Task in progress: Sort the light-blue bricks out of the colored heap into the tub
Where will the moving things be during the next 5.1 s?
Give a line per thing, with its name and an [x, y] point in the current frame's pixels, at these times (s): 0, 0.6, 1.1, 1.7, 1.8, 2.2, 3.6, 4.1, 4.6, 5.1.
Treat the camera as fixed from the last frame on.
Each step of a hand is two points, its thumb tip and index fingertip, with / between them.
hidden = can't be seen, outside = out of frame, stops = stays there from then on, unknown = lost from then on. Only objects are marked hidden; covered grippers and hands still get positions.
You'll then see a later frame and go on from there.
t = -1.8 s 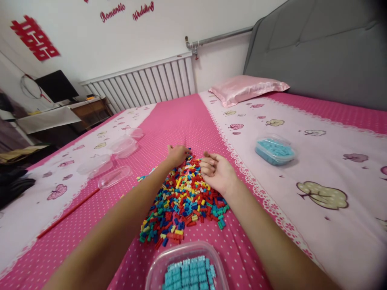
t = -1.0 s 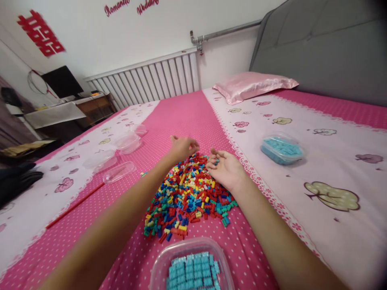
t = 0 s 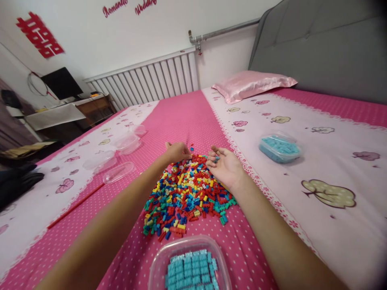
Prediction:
left hand: [191, 157]/[188, 152] [194, 158]/[191, 154] [181, 166]/[182, 161] [174, 168]/[179, 173] [173, 168]/[177, 173] [179, 166]/[181, 168] [179, 164]/[187, 159] [176, 161]/[176, 157] [174, 162]/[178, 159] [169, 163]/[180, 159]

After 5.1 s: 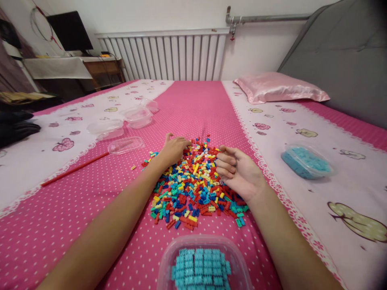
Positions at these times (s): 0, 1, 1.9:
left hand: [181, 147]/[193, 145] [182, 144]/[183, 145] [210, 156]/[207, 147]
right hand: [222, 149]/[225, 149] [223, 149]/[226, 149] [208, 155]/[205, 151]

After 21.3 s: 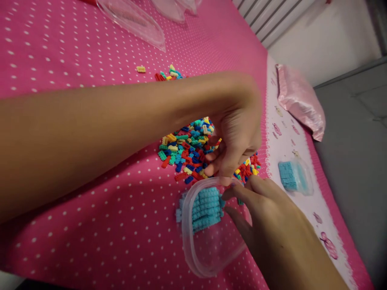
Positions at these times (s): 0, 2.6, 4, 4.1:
small bunch of light-blue bricks: [223, 204] [225, 214] [230, 238] [231, 239]
clear plastic tub with light-blue bricks: [217, 226] [219, 229] [221, 241] [221, 243]
left hand: [221, 186]/[208, 175] [244, 176]/[245, 164] [225, 199]/[209, 187] [219, 206]/[211, 190]
right hand: [233, 205]/[225, 196] [237, 207]/[230, 206] [238, 234]/[231, 246] [238, 235]/[233, 247]

